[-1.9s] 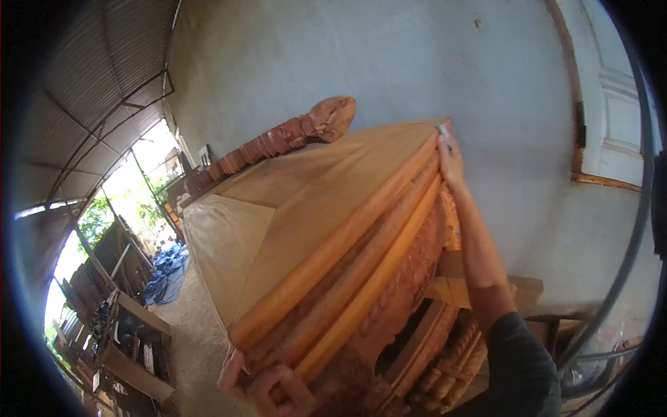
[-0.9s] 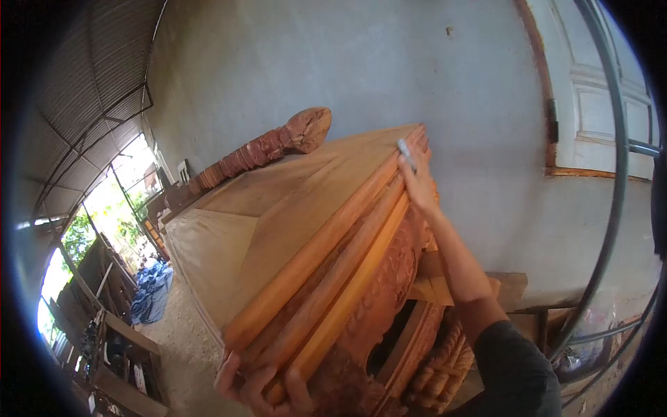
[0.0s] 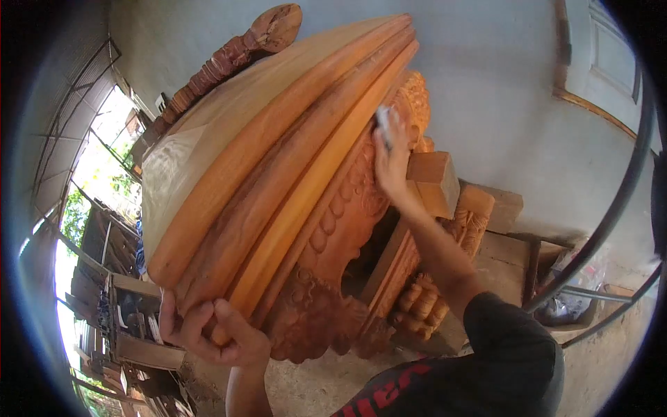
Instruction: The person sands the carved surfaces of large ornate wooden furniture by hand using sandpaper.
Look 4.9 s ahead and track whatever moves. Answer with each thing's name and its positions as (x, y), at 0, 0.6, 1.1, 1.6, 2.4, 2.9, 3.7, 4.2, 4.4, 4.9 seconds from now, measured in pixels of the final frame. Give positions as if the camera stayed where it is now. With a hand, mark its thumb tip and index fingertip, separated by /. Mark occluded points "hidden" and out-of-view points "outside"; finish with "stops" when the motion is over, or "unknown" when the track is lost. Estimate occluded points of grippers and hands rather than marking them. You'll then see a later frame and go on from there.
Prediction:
folded gray sandpaper: (384, 125) (377, 134) (430, 93) (417, 77) (388, 217) (404, 171) (372, 220) (332, 276) (313, 301) (408, 98)
left hand: (211, 306)/(201, 304) (209, 306)/(202, 305) (207, 321)/(209, 318) (207, 311)/(192, 305) (212, 307)/(204, 307) (213, 309)/(200, 307) (247, 276)/(240, 262) (223, 307)/(210, 304) (225, 310)/(216, 307) (236, 302)/(231, 303)
right hand: (377, 132)/(385, 111) (372, 158)/(368, 132) (422, 93)/(422, 82) (411, 77)/(418, 72) (389, 234)/(382, 210) (404, 175)/(405, 166) (384, 245)/(381, 228) (317, 301)/(320, 282) (311, 303)/(295, 296) (399, 101)/(397, 88)

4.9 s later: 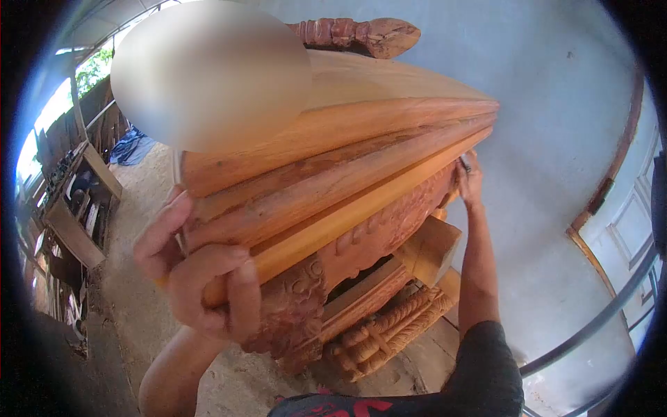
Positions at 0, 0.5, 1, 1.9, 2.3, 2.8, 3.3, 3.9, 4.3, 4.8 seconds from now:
folded gray sandpaper: (465, 163) (459, 164) (266, 318) (305, 356) (367, 241) (453, 173) (353, 280) (458, 161) (472, 160) (463, 181)
left hand: (235, 257)/(230, 255) (222, 252)/(211, 235) (239, 343)/(215, 297) (250, 343)/(231, 315) (269, 348)/(268, 329) (265, 328)/(266, 331) (267, 335)/(265, 335) (260, 329)/(258, 330) (267, 316)/(264, 317) (253, 325)/(248, 325)
right hand: (457, 160)/(461, 149) (450, 156)/(455, 146) (226, 352)/(232, 325) (290, 361)/(311, 344) (338, 253)/(366, 222) (450, 169)/(459, 164) (330, 287)/(352, 264) (455, 155)/(467, 145) (468, 157)/(478, 151) (457, 180)/(466, 178)

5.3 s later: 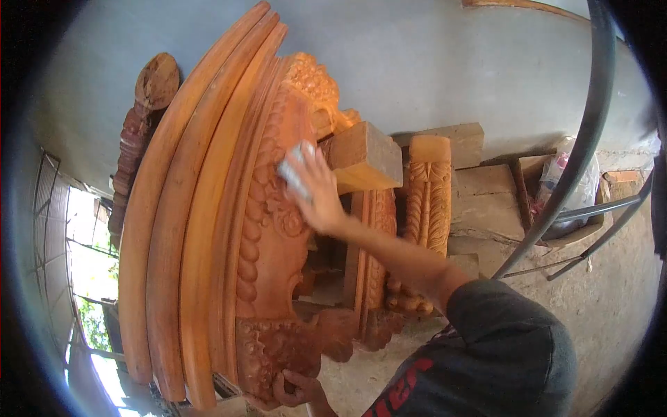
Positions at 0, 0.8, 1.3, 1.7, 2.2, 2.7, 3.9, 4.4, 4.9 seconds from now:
folded gray sandpaper: (295, 170) (361, 229) (356, 255) (359, 289) (364, 155) (327, 163) (364, 214) (419, 235) (422, 201)
left hand: (285, 373)/(281, 375) (281, 372)/(276, 376) (283, 372)/(275, 377) (286, 371)/(279, 377) (285, 373)/(277, 377) (285, 374)/(278, 377) (283, 373)/(265, 380) (340, 366)/(312, 384) (422, 282)/(402, 266)
right hand: (291, 189)/(289, 157) (370, 233)/(353, 223) (366, 256)/(351, 252) (375, 293)/(356, 288) (378, 148)/(357, 128) (337, 171)/(325, 156) (371, 221)/(354, 215) (418, 258)/(409, 235) (428, 211)/(417, 192)

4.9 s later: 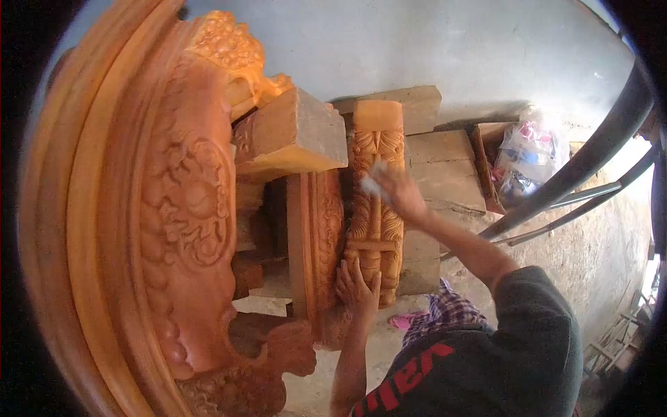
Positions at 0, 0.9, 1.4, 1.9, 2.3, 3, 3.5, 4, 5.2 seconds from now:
folded gray sandpaper: (373, 181) (384, 113) (395, 197) (417, 285) (404, 179) (431, 183) (398, 181) (379, 141) (389, 231)
left hand: (380, 274)/(355, 258) (370, 267)/(359, 258) (366, 270)/(361, 262) (371, 267)/(363, 258) (369, 267)/(361, 259) (365, 268)/(359, 260) stops
right hand: (380, 193)/(367, 172) (376, 129)/(370, 108) (388, 216)/(385, 197) (417, 290)/(412, 280) (395, 188)/(402, 170) (430, 198)/(429, 185) (409, 195)/(403, 177) (384, 156)/(381, 144) (403, 241)/(381, 228)

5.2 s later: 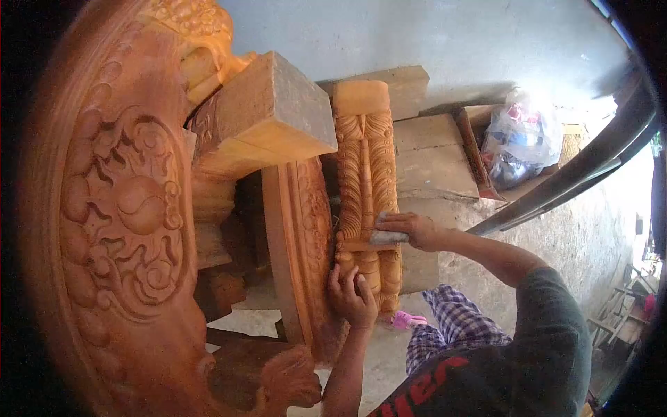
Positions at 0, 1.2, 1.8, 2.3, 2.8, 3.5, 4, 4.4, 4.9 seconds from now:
folded gray sandpaper: (388, 229) (408, 224) (399, 115) (408, 215) (399, 289) (397, 369) (385, 396) stops
left hand: (361, 277)/(354, 268) (362, 277)/(356, 269) (361, 278)/(355, 271) (362, 276)/(355, 269) (363, 279)/(352, 268) (377, 357)/(374, 350) (403, 355)/(406, 352) (410, 395)/(410, 394) (453, 362)/(451, 361)
right hand: (405, 240)/(379, 226) (402, 231)/(401, 215) (393, 115)/(391, 110) (403, 217)/(395, 204) (389, 286)/(374, 290) (397, 346)/(396, 337) (437, 338)/(440, 334) (455, 330)/(461, 325) (453, 303)/(454, 299)

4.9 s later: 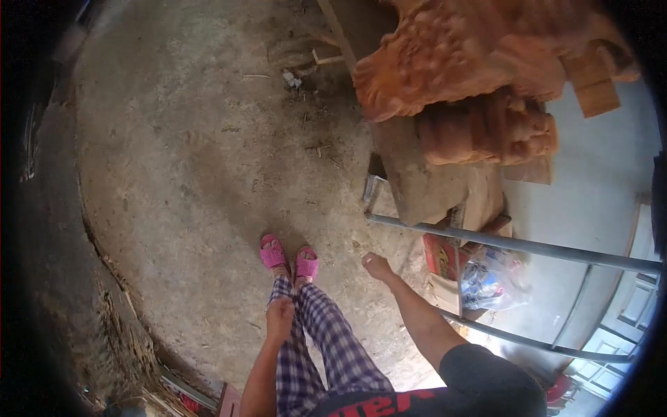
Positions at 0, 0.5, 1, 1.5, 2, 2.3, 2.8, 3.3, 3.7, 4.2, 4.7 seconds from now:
folded gray sandpaper: (372, 190) (366, 185) (294, 272) (212, 413) (98, 307) (79, 165) (88, 42) hidden hidden hidden hidden
left hand: (292, 306)/(288, 300) (280, 294)/(277, 287) (282, 300)/(275, 291) (212, 358)/(229, 345) (112, 237)/(141, 241) unknown
right hand: (361, 261)/(363, 260) (363, 199)/(368, 191) (313, 266)/(318, 262) (231, 391)/(215, 378) (118, 385)/(73, 354) (82, 153)/(79, 129) (92, 37)/(102, 35) unknown

